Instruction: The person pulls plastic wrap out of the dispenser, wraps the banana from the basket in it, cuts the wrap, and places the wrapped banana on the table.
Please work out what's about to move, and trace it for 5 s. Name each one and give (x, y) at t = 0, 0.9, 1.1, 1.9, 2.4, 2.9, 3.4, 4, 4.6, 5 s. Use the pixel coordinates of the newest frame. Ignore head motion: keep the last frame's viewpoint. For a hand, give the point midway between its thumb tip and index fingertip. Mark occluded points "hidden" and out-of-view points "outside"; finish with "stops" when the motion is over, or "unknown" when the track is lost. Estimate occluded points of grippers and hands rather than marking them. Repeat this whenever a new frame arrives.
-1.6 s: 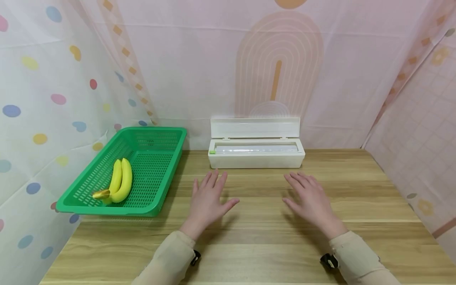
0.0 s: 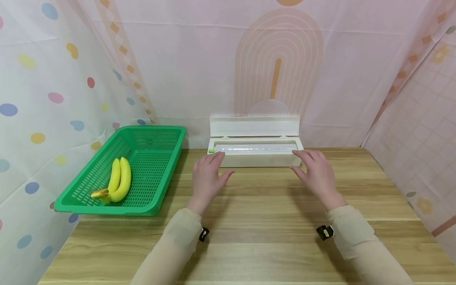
left hand: (219, 161) (211, 157) (210, 155) (216, 151) (218, 152) (218, 153) (216, 153) (214, 150) (215, 147) (214, 144)
right hand: (281, 159) (284, 156) (283, 155) (277, 147) (274, 147) (273, 148) (274, 149) (275, 147) (278, 147) (278, 144)

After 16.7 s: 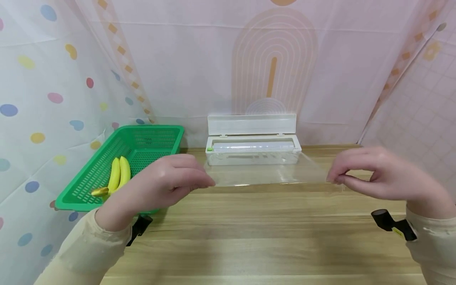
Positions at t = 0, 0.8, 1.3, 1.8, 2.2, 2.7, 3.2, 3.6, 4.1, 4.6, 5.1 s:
clear plastic wrap: (261, 169) (262, 187) (261, 197) (260, 202) (259, 206) stops
left hand: (198, 184) (199, 211) (204, 235) (209, 248) (211, 253) (213, 258) stops
right hand: (325, 182) (317, 212) (306, 232) (300, 244) (296, 249) (293, 254) (295, 253) (296, 249) (300, 246) (299, 226) (288, 223)

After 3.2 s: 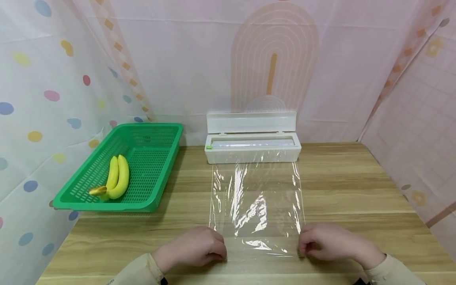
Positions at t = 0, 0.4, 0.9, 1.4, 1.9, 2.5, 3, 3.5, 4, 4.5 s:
left hand: (214, 258) (214, 257) (214, 259) (214, 260) (215, 259) (214, 258) (216, 251) (213, 238) (210, 225) (198, 208)
right hand: (295, 252) (296, 248) (300, 245) (299, 225) (288, 222) (285, 226) stops

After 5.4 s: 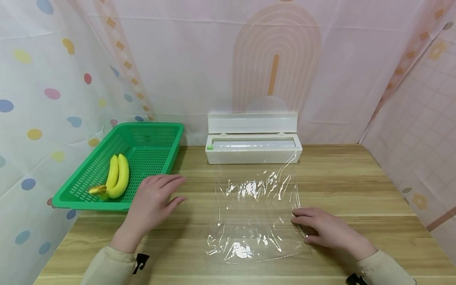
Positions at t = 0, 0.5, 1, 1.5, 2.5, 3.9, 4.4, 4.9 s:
left hand: (178, 187) (158, 179) (128, 170) (109, 169) (99, 181) (94, 187) (94, 185) (95, 183)

